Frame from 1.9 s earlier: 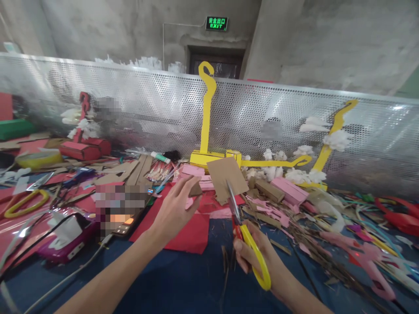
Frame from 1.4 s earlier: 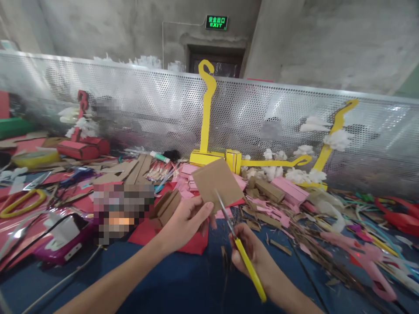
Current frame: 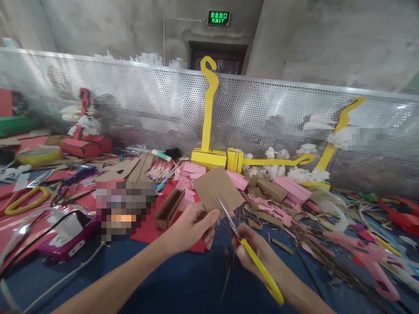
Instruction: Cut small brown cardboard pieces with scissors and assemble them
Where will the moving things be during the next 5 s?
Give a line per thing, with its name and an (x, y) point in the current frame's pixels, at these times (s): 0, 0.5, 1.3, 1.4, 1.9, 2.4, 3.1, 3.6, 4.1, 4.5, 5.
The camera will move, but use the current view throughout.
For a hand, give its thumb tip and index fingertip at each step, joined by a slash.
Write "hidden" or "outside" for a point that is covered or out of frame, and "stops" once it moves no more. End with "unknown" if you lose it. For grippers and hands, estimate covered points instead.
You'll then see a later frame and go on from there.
scissors with yellow and red handles: (242, 241) (245, 244) (246, 236) (246, 235) (250, 231) (244, 235) (247, 235) (244, 236) (244, 238) stops
square brown cardboard sheet: (218, 192) (223, 198) (227, 194) (227, 195) (185, 161) (219, 191) (217, 191) (217, 191) (219, 193) (217, 191) (222, 197)
left hand: (223, 211)/(215, 226) (228, 219)/(222, 234) (207, 190)/(204, 205) (207, 189)/(204, 198) (192, 178)/(188, 180) (222, 204)/(221, 212) (221, 204)/(220, 210) (222, 204)/(221, 211) (224, 207)/(221, 217) (224, 206)/(221, 220) (228, 212)/(225, 224)
right hand: (234, 249)/(236, 245) (232, 247)/(235, 247) (235, 241)/(244, 241) (234, 244)/(246, 243) (242, 239)/(244, 233) (240, 244)/(238, 236) (242, 240)/(237, 235) (241, 242)/(236, 238) (234, 242)/(233, 246) stops

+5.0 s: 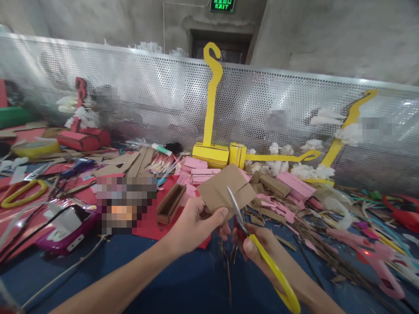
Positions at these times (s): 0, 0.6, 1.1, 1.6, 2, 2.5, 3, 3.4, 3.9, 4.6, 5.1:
scissors with yellow and red handles: (249, 237) (248, 240) (247, 239) (247, 239) (246, 237) (261, 227) (276, 220) (281, 222) (288, 225) (275, 227) (277, 229)
square brown cardboard sheet: (227, 193) (228, 195) (226, 195) (228, 194) (228, 193) (207, 176) (235, 210) (238, 213) (241, 214) (236, 225) (238, 231)
left hand: (233, 209)/(229, 221) (233, 212)/(228, 230) (228, 202)/(227, 225) (228, 203)/(231, 224) (227, 202)/(228, 215) (210, 185)/(212, 194) (234, 215)/(236, 215) (235, 217)/(239, 219) (237, 224)/(236, 229) (241, 230)/(242, 219) (241, 235)/(248, 223)
right hand: (241, 240)/(236, 246) (237, 242)/(235, 245) (239, 243)/(239, 250) (240, 246)/(238, 249) (239, 248)/(234, 241) (241, 224)/(240, 225) (248, 217)/(241, 208) (252, 218)/(246, 205) (256, 221)/(252, 211) (245, 229)/(234, 211) (248, 231)/(234, 212)

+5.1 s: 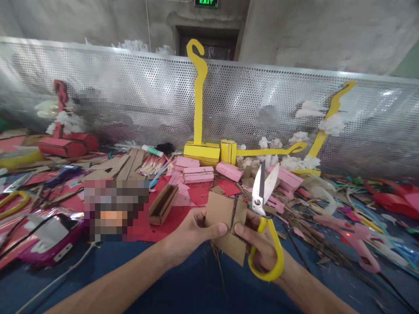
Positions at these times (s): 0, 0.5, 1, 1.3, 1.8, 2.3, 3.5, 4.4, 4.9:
scissors with yellow and red handles: (262, 221) (262, 222) (265, 219) (266, 225) (257, 213) (241, 220) (239, 223) (235, 227) (234, 229)
square brown cardboard sheet: (226, 226) (227, 229) (226, 220) (233, 218) (202, 184) (199, 181) (210, 192) (210, 194) (207, 195)
left hand: (228, 229)/(236, 217) (230, 231)/(239, 221) (228, 222)/(232, 217) (206, 193)/(219, 219) (200, 188)/(189, 174) (199, 187)/(189, 174) (213, 196)/(210, 187) (211, 197)/(209, 189) (210, 194)/(208, 191)
right hand: (235, 224)/(223, 208) (236, 227)/(224, 208) (236, 221)/(226, 207) (238, 228)/(236, 211) (249, 218)/(242, 215) (241, 239)/(241, 237) (237, 231)/(234, 240) (225, 238)/(232, 245) (222, 239)/(231, 248)

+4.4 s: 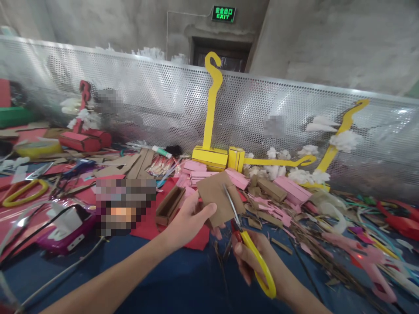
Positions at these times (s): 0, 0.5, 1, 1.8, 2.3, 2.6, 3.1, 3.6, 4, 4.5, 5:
scissors with yellow and red handles: (243, 235) (241, 237) (246, 236) (248, 239) (246, 239) (241, 239) (265, 226) (267, 228) (270, 228) (272, 227) (275, 227)
square brown cardboard sheet: (220, 199) (217, 200) (225, 211) (225, 212) (224, 212) (207, 194) (223, 215) (230, 223) (233, 226) (235, 230) (236, 233)
left hand: (222, 202)/(219, 194) (221, 199)/(218, 197) (232, 213)/(231, 218) (231, 213)/(233, 220) (230, 212)/(231, 217) (208, 191)/(207, 194) (226, 213)/(229, 211) (234, 224)/(237, 213) (234, 227)/(240, 218) (235, 231)/(245, 224) (235, 233)/(247, 227)
right hand: (233, 245)/(238, 253) (230, 245)/(237, 257) (241, 242)/(227, 239) (238, 239)/(229, 250) (238, 240)/(231, 248) (229, 249)/(234, 246) (241, 222)/(243, 217) (241, 223)/(236, 211) (245, 226)/(239, 209) (248, 228)/(245, 221) (250, 230)/(250, 225)

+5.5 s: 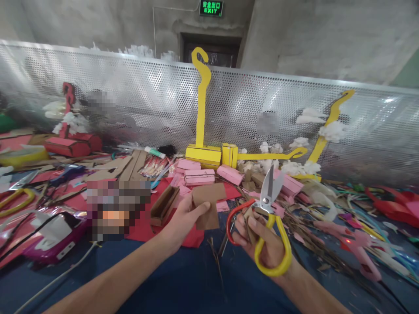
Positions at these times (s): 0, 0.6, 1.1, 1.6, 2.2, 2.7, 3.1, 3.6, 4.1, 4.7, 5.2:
scissors with yellow and red handles: (264, 217) (251, 226) (247, 225) (239, 225) (233, 231) (234, 227) (236, 226) (232, 230) (238, 219) (240, 224) (233, 231)
square brown cardboard sheet: (208, 205) (192, 227) stops
small brown cardboard rectangle: (251, 223) (235, 233) (234, 234) (214, 206) (213, 207) (214, 209) (213, 208) (216, 215) (213, 208) (206, 190) (208, 196)
left hand: (212, 202)/(208, 193) (234, 241)/(234, 213) (227, 223)/(221, 224) (216, 202)/(212, 204) (214, 205)/(210, 209) (214, 203)/(212, 207) (212, 201)/(211, 206) (218, 208)/(214, 212) (213, 200)/(212, 207) (208, 196)/(204, 191) (213, 208)/(207, 203)
right hand: (249, 219)/(251, 224) (233, 227)/(229, 232) (232, 221)/(227, 232) (233, 238)/(236, 220) (229, 242)/(238, 235) (230, 238)/(242, 237) (230, 242)/(236, 223) (226, 241)/(240, 237) (231, 227)/(245, 229) (231, 233)/(235, 213) (228, 243)/(236, 234)

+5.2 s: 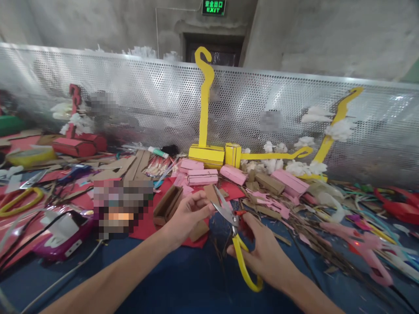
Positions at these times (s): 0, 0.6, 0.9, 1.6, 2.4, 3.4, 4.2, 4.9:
scissors with yellow and red handles: (237, 231) (238, 230) (241, 225) (240, 228) (243, 233) (249, 218) stops
small brown cardboard rectangle: (211, 195) (211, 199) (211, 201) (216, 209) (214, 210) (214, 205) (212, 195) (212, 200)
left hand: (217, 208)/(211, 202) (219, 208)/(218, 204) (220, 209)/(221, 205) (225, 216)/(222, 215) (225, 216)/(222, 216) (218, 204)/(216, 205) (210, 195)/(213, 188) (214, 199)/(213, 196)
right hand: (232, 243)/(240, 234) (232, 239)/(246, 240) (234, 241)/(242, 223) (231, 238)/(248, 236) (230, 244)/(246, 235) (237, 225)/(251, 222) (239, 225)/(246, 217) (239, 222)/(248, 217)

